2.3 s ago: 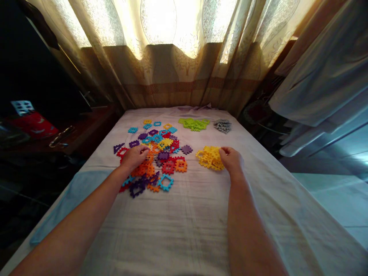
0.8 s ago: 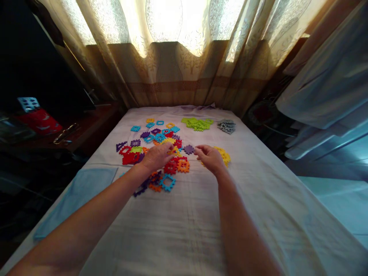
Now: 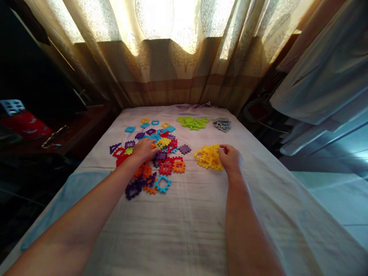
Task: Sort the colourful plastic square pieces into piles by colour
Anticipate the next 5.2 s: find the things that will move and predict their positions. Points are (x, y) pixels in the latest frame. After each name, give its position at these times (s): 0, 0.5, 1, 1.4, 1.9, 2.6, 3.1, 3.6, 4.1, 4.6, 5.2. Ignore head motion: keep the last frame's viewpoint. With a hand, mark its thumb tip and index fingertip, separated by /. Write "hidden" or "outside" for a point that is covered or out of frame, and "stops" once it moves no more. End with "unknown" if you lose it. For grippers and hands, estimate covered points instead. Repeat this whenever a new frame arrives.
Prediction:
pile of yellow pieces: (209, 157) (209, 157) (209, 157) (209, 157) (209, 157) (209, 157) (209, 157) (209, 157) (209, 154) (213, 148) (233, 140)
yellow cut-out square piece: (159, 143) (160, 144) (159, 144) (154, 145) (186, 152) (215, 152) hidden hidden hidden hidden hidden
solid yellow square piece: (165, 141) (165, 141) (165, 141) (165, 141) (165, 141) (169, 141) (182, 140) (205, 152) hidden hidden hidden
left hand: (158, 149)/(155, 143) (161, 149)/(157, 144) (157, 150)/(155, 146) (150, 144)/(151, 144) (179, 154)/(178, 154) (171, 146)/(166, 139) (182, 146)/(180, 135) (198, 166)/(198, 152) (156, 179)/(161, 169) (149, 174)/(154, 165) (149, 172)/(152, 165)
right hand: (219, 149)/(218, 148) (222, 147)/(221, 146) (221, 146)/(219, 145) (210, 145)/(207, 143) (189, 150)/(188, 150) (219, 151)/(218, 149) (226, 147)/(224, 145) (225, 147)/(223, 146) (194, 159)/(198, 151) (202, 150)/(205, 145) (216, 135)/(222, 133)

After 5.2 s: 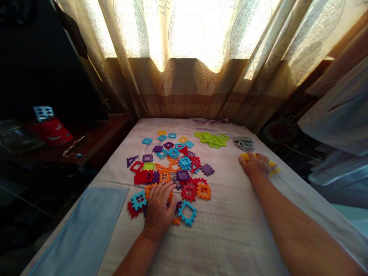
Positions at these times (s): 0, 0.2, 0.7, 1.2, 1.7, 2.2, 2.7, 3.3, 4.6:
yellow square frame piece: (183, 140) (183, 140) (183, 140) (181, 140) (222, 151) hidden hidden hidden hidden
left hand: (172, 195)/(175, 186) (172, 194)/(176, 185) (152, 173)/(156, 171) (153, 174)/(157, 173) (154, 174)/(157, 173) (154, 174)/(157, 173) (152, 174)/(157, 172) (153, 174)/(157, 172) (147, 169)/(146, 163)
right hand: (241, 155)/(247, 153) (240, 155)/(247, 151) (193, 142)/(194, 142) (179, 143)/(186, 139) (220, 155)/(226, 150) (233, 158)/(237, 148) (166, 137)/(167, 133) (162, 136)/(165, 132) (222, 170)/(218, 166)

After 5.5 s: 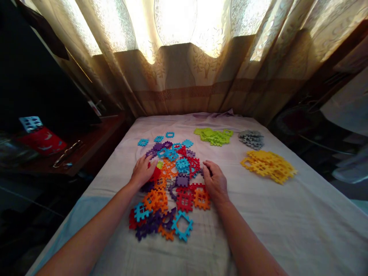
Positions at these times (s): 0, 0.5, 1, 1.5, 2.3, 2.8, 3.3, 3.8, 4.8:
pile of mixed-colour pieces: (168, 184) (169, 183) (169, 184) (168, 189) (172, 176) (171, 180) (173, 178) stops
small blue square frame piece: (170, 134) (170, 134) (170, 134) (184, 144) hidden hidden hidden hidden hidden
blue cut-out square piece: (159, 139) (158, 138) (168, 142) hidden hidden hidden hidden hidden hidden
left hand: (154, 160)/(152, 156) (162, 137)/(157, 135) (170, 136)/(167, 141) (188, 146)/(187, 142) (175, 217)/(171, 191) (149, 217)/(142, 198) (147, 211)/(139, 195) (126, 208)/(127, 195) (132, 208)/(136, 196)
right hand: (204, 166)/(201, 163) (204, 166)/(200, 164) (203, 166)/(200, 164) (203, 166)/(199, 164) (206, 168)/(203, 165) (203, 208)/(198, 199) (204, 206)/(198, 200) (200, 211)/(192, 204) (162, 223)/(157, 209)

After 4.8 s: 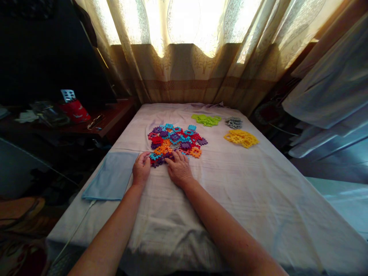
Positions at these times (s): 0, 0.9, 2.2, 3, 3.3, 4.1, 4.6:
purple triangle piece: hidden hidden (183, 151) (208, 153) (217, 154) stops
purple triangle piece: hidden hidden (173, 158) (173, 158) (172, 158) (219, 146) (217, 151)
right hand: (169, 166)/(165, 160) (169, 167)/(166, 160) (184, 155)/(184, 153) (203, 154)/(200, 151) (175, 162)/(173, 157) (222, 144)/(221, 144) (223, 147)/(222, 149)

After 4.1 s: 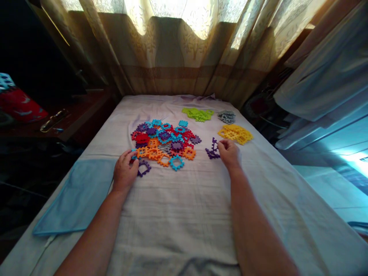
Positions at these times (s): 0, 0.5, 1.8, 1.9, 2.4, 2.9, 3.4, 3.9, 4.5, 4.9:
blue square frame piece: (177, 163) (177, 163) (177, 163) (177, 163) (177, 163) (170, 169) stops
purple square frame piece: (143, 168) (143, 168) (202, 144) (213, 147) (211, 147) hidden hidden hidden hidden hidden
solid purple square piece: (177, 146) (177, 146) (177, 146) (177, 146) (177, 146) (177, 146) (174, 145) (194, 138) (212, 147) (213, 148)
left hand: (136, 159)/(137, 153) (133, 159)/(136, 152) (134, 159)/(137, 152) (134, 159)/(137, 152) (135, 158)/(137, 152) (142, 159)/(140, 151) (148, 162)/(145, 153) (145, 161)/(145, 153) stops
right hand: (217, 143)/(216, 142) (219, 145)/(217, 147) (201, 148)/(200, 147) (212, 150)/(212, 149) (208, 152)/(206, 150) (173, 162)/(174, 154) (177, 150)/(175, 146) (202, 139)/(199, 138) (216, 140)/(214, 139) (164, 159)/(164, 154)

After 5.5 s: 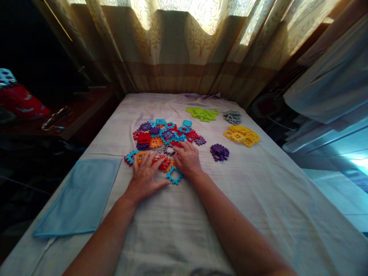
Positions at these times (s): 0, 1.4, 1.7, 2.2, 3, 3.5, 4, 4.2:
blue square frame piece: (174, 175) (174, 175) (174, 175) (174, 175) (174, 175) (179, 168) (180, 164) (180, 164)
purple round-hole piece: (170, 151) (217, 151) hidden hidden hidden hidden hidden hidden
solid purple square piece: (200, 140) (200, 140) (200, 140) (199, 141) (225, 149) stops
left hand: (167, 180)/(163, 159) (164, 176)/(165, 161) (164, 176)/(164, 161) (164, 176)/(165, 161) (164, 175)/(164, 162) (170, 171)/(169, 158) (166, 158)/(168, 154) (164, 156)/(167, 154)
right hand: (174, 155)/(172, 149) (216, 148)/(214, 147) (201, 145)/(204, 138) (198, 145)/(201, 143) (225, 154)/(227, 152) (198, 148)/(201, 143) (166, 137)/(170, 132) (164, 139)/(168, 135)

